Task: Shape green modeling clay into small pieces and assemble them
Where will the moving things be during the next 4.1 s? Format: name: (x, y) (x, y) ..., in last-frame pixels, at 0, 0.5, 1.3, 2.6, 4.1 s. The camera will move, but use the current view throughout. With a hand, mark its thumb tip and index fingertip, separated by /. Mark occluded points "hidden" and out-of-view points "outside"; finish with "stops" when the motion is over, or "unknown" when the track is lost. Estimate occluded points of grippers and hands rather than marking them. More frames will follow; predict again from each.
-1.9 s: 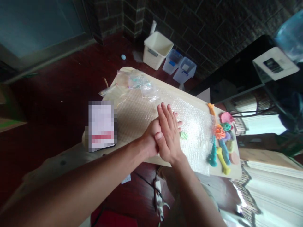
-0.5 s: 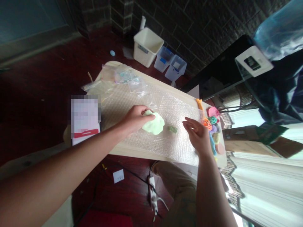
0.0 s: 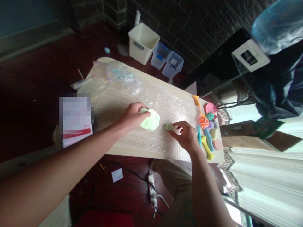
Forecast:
flattened light green clay: (151, 120) (154, 124) (158, 125) (155, 124) (155, 124)
small ridged green clay piece: (169, 127) (161, 125) (162, 126) hidden hidden
left hand: (152, 114)/(150, 112) (157, 118)/(156, 117) (162, 125)/(161, 122) (154, 127)/(153, 130) (153, 127)/(151, 130)
right hand: (170, 131)/(172, 126) (163, 130)/(164, 125) (166, 124)/(166, 117) (159, 128)/(155, 124) (158, 128)/(155, 122)

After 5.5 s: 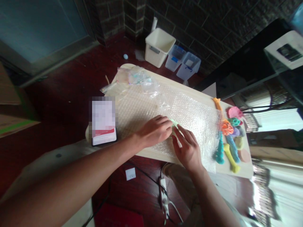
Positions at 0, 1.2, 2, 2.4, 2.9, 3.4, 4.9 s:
left hand: (171, 131)/(168, 132) (168, 138)/(173, 131) (166, 139)/(172, 132) (166, 140)/(172, 132) (169, 134)/(172, 129) (169, 135)/(173, 128) (168, 138)/(175, 131)
right hand: (175, 138)/(172, 128) (173, 141)/(173, 128) (174, 144)/(172, 131) (173, 145)/(171, 131) (174, 138)/(171, 126) (173, 138)/(172, 127) (171, 142)/(172, 128)

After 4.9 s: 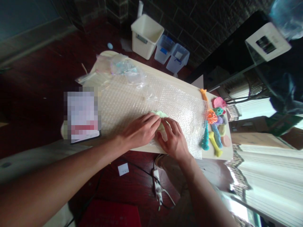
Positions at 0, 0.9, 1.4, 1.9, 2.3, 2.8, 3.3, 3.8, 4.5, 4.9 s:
left hand: (156, 129)/(163, 123) (157, 130)/(161, 121) (157, 131)/(161, 122) (156, 133)/(161, 123) (155, 132)/(161, 123) (156, 133)/(160, 124) (155, 136)/(160, 124) (155, 138)/(160, 126) (156, 134)/(162, 120) (157, 132)/(162, 120)
right hand: (160, 133)/(160, 119) (159, 135)/(161, 121) (158, 135)/(160, 121) (159, 137)/(159, 122) (158, 135)/(158, 122) (158, 137)/(159, 122) stops

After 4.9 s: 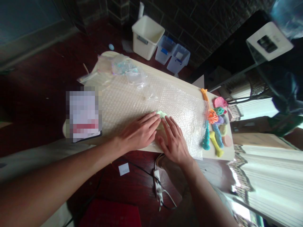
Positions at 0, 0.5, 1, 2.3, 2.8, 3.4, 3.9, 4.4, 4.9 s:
left hand: (157, 131)/(162, 119) (146, 110)/(153, 104) (154, 116)/(158, 111) (173, 123)/(171, 103) unknown
right hand: (158, 138)/(162, 118) (147, 127)/(154, 107) (170, 116)/(171, 106) (135, 130)/(139, 102) (136, 130)/(139, 100) (138, 128)/(143, 99) (133, 131)/(135, 101) (124, 133)/(129, 101) (127, 132)/(132, 101)

